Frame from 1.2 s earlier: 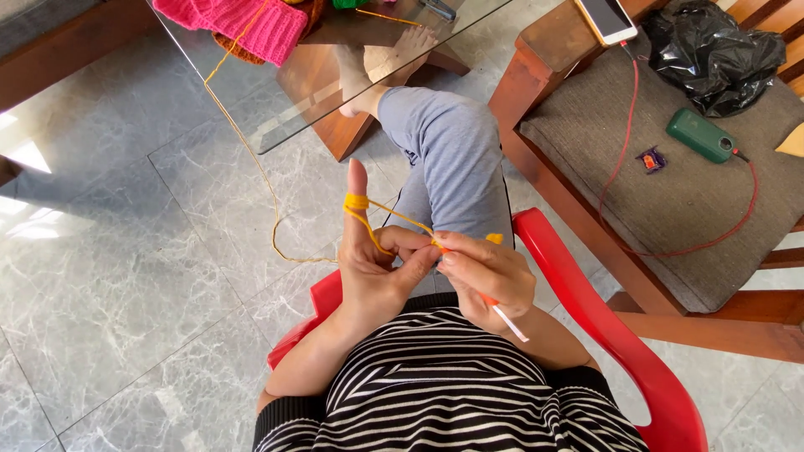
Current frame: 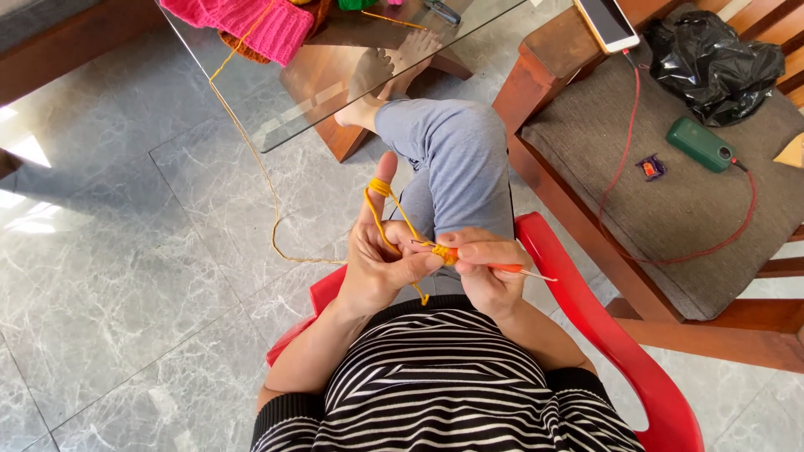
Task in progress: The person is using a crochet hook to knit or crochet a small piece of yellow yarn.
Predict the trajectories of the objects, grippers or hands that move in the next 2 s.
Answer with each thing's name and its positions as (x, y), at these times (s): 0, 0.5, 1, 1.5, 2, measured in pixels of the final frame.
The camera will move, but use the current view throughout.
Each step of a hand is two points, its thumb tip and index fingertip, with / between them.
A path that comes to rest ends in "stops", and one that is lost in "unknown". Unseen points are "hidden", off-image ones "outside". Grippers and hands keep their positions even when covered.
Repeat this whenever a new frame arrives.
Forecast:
orange crochet hook: (492, 265) (514, 279) (522, 247) (495, 239) (491, 235)
yellow crochet piece with yarn: (445, 254) (451, 261) (454, 269) (449, 244) (451, 247)
left hand: (442, 265)/(383, 165) (438, 262)/(391, 168) (430, 270)/(428, 195) (458, 258)/(425, 188) (443, 235)/(406, 177)
right hand: (459, 264)/(461, 257) (489, 276)/(492, 262) (504, 254)/(501, 248) (467, 243)/(465, 233) (462, 234)/(462, 227)

